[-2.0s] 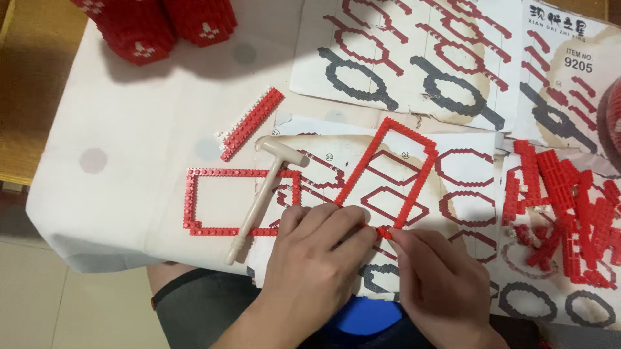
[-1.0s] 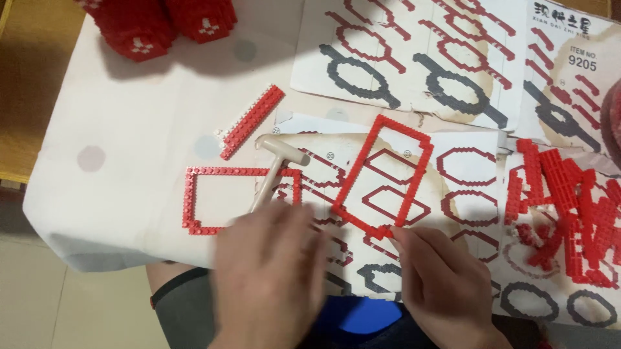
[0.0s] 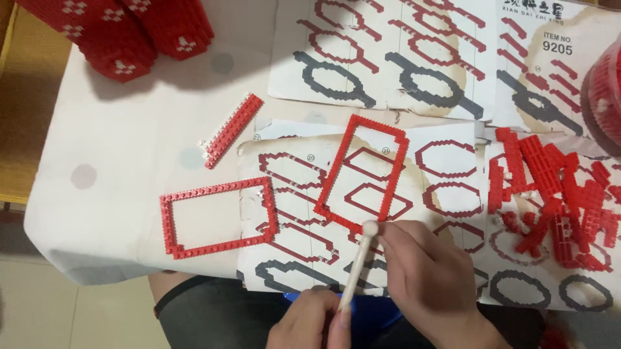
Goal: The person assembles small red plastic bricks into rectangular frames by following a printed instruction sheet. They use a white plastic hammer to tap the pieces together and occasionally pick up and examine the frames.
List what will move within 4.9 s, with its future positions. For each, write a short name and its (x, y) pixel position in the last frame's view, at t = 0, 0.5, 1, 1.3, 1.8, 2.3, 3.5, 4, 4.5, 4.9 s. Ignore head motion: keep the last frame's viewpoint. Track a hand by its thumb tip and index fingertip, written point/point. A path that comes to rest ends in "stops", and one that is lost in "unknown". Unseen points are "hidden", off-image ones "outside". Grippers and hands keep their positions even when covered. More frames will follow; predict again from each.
white plastic hammer: (357, 267) (351, 262) (339, 252) (338, 250) (337, 250) (340, 249) (281, 183) stops
left hand: (343, 308)/(343, 315) (338, 302)/(338, 308) (327, 292)/(327, 300) (327, 290)/(327, 299) (327, 284)/(325, 298) (329, 288)/(326, 299) (336, 236)/(330, 220) (329, 225)/(322, 222) (325, 228)/(330, 219) (325, 227)/(332, 219)
right hand: (394, 241)/(380, 227) (387, 238)/(377, 220) (378, 214)/(368, 211) (388, 218)/(375, 216) (392, 219)/(382, 215) (382, 218)/(378, 219) (375, 239)/(373, 241) (355, 240)/(354, 230) (363, 232)/(355, 229) (371, 237)/(361, 233)

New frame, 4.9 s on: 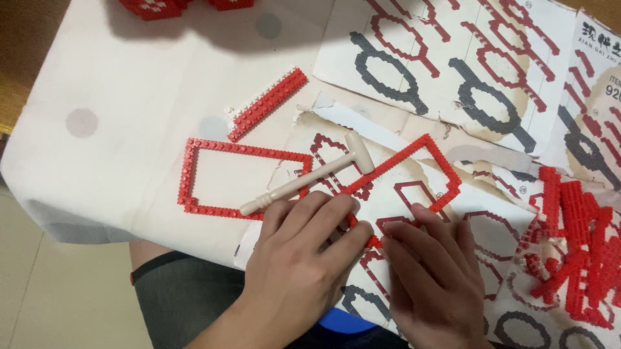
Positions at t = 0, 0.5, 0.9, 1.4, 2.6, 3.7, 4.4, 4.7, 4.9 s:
red rectangular brick frame: (401, 189) (401, 192) (400, 191) (399, 192) (439, 249) (445, 251) (445, 253) (445, 251) (450, 251)
left hand: (354, 235)/(363, 229) (352, 233)/(362, 228) (350, 236)/(362, 230) (356, 241)/(362, 232) (336, 248)/(353, 227) (291, 250)/(306, 242) (282, 250)/(285, 243) (270, 250)/(279, 241) (278, 250)/(285, 242)
right hand: (396, 254)/(386, 247) (402, 255)/(386, 249) (399, 258)/(387, 254) (402, 254)/(391, 258) (395, 266)/(398, 256) (433, 279)/(429, 274) (427, 286)/(446, 265) (415, 282)/(435, 262) (428, 276)/(441, 273)

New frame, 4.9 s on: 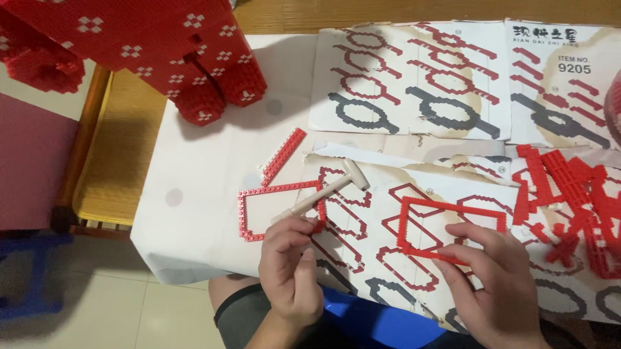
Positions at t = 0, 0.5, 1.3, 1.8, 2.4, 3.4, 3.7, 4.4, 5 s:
red rectangular brick frame: (452, 234) (445, 247) (442, 247) (440, 248) (441, 249) (423, 261) (418, 261) (419, 248) (279, 274)
left hand: (304, 251)/(307, 243) (354, 258)/(354, 242) (387, 272)/(395, 258) (385, 271)/(392, 260) (385, 272)/(393, 260) (405, 296)/(391, 224) (402, 296)/(377, 226) (400, 300)/(373, 234) (271, 325)/(231, 276)
right hand: (441, 259)/(448, 253) (443, 281)/(444, 274) (418, 274)/(413, 273) (419, 278)/(415, 270) (427, 278)/(412, 270) (450, 299)/(476, 230) (445, 295)/(482, 229) (447, 292)/(484, 214) (342, 193)/(329, 173)

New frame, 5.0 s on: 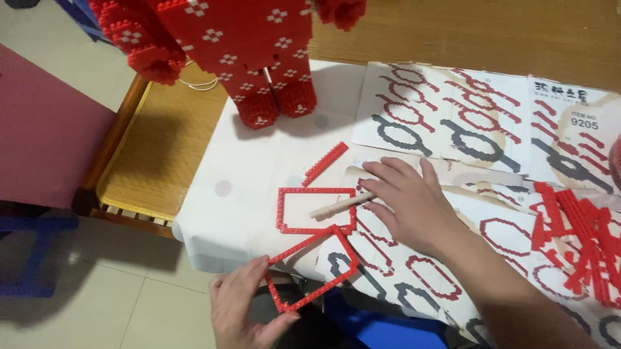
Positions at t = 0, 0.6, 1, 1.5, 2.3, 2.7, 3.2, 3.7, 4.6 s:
white plastic hammer: (361, 199) (432, 207) (436, 210) stops
red rectangular brick frame: (310, 269) (314, 212) (312, 207) (314, 209) (314, 212) (321, 231) (370, 266) (360, 272) (367, 276)
red rectangular brick frame: (316, 210) (316, 210) (316, 210) (314, 212) (316, 214) (323, 235) (371, 270) (361, 275) (368, 278)
left hand: (299, 314)/(266, 265) (286, 246)/(279, 193) (285, 236)/(278, 187) (288, 237)/(279, 184) (286, 242)/(279, 199) (278, 237)/(279, 215) (323, 273)/(319, 250) (310, 277)/(316, 258) (324, 283)/(323, 260)
right hand: (371, 204)/(359, 186) (435, 224)/(444, 200) (355, 239)/(349, 199) (352, 235)/(346, 212) (346, 233)/(345, 231) (361, 235)/(344, 238) (424, 272)/(407, 247) (405, 273)/(404, 244) (417, 260)/(409, 238)

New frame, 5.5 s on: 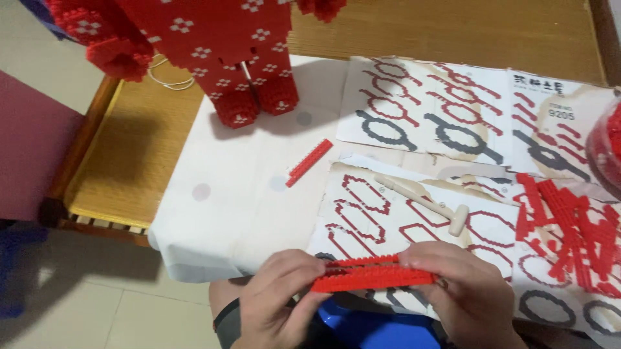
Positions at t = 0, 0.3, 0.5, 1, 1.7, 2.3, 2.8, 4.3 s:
white plastic hammer: (427, 203) (427, 203) (427, 203) (430, 196) (453, 161) stops
red rectangular brick frame: (374, 273) (372, 261) (369, 248) (341, 240) (341, 234) (358, 263) (379, 273) (396, 300)
red rectangular brick frame: (374, 275) (372, 263) (369, 250) (341, 241) (341, 236) (358, 265) (379, 275) (396, 302)
left hand: (326, 290)/(321, 269) (327, 286)/(325, 268) (332, 284)/(334, 268) (313, 269)/(309, 257) (317, 265)/(317, 257) (338, 297)/(332, 291) (359, 311)/(356, 304) (360, 345)/(339, 282)
right hand: (415, 276)/(413, 261) (418, 275)/(413, 268) (406, 279)/(402, 254) (451, 223)/(457, 205) (441, 239)/(460, 219) (404, 306)/(412, 262) (418, 303)/(395, 289) (440, 308)/(412, 308)

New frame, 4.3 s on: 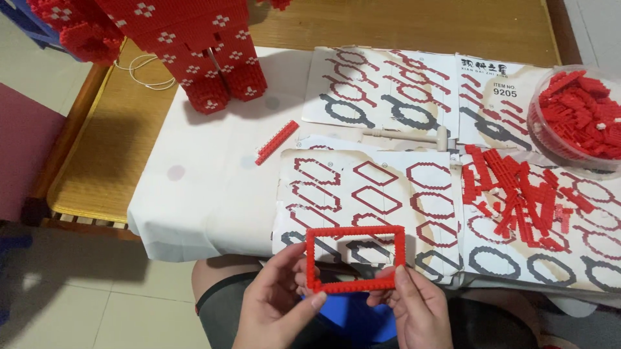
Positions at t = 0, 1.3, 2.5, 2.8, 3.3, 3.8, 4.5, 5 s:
red rectangular brick frame: (356, 259) (282, 225) (273, 192) stops
red rectangular brick frame: (356, 261) (282, 227) (273, 193) stops
left hand: (322, 299)/(304, 245) (249, 250)/(249, 246) (328, 245)/(334, 239) (323, 239)/(327, 238) (336, 240)/(341, 236) (358, 243)/(359, 242) (357, 259)/(360, 265) (357, 263)/(361, 262)
right hand: (401, 270)/(378, 274) (391, 274)/(400, 255) (378, 310)/(364, 285) (378, 276)/(359, 252) (399, 285)/(403, 275) (393, 266)/(400, 273) (398, 270)/(398, 279) (398, 273)/(395, 275)

